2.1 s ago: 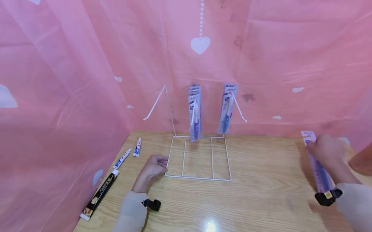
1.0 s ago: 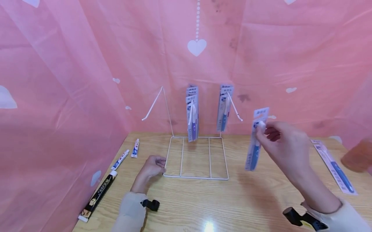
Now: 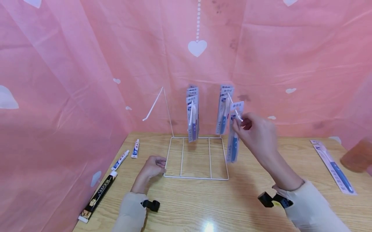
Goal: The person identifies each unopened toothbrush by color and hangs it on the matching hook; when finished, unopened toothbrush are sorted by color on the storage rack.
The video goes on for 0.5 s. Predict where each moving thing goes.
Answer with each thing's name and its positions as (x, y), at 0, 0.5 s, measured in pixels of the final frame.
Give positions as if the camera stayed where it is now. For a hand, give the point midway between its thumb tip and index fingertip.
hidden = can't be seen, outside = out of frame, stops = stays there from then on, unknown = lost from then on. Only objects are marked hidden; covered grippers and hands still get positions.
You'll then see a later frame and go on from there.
blue packaged toothbrush: (235, 132) (227, 118)
right hand: (243, 122) (237, 109)

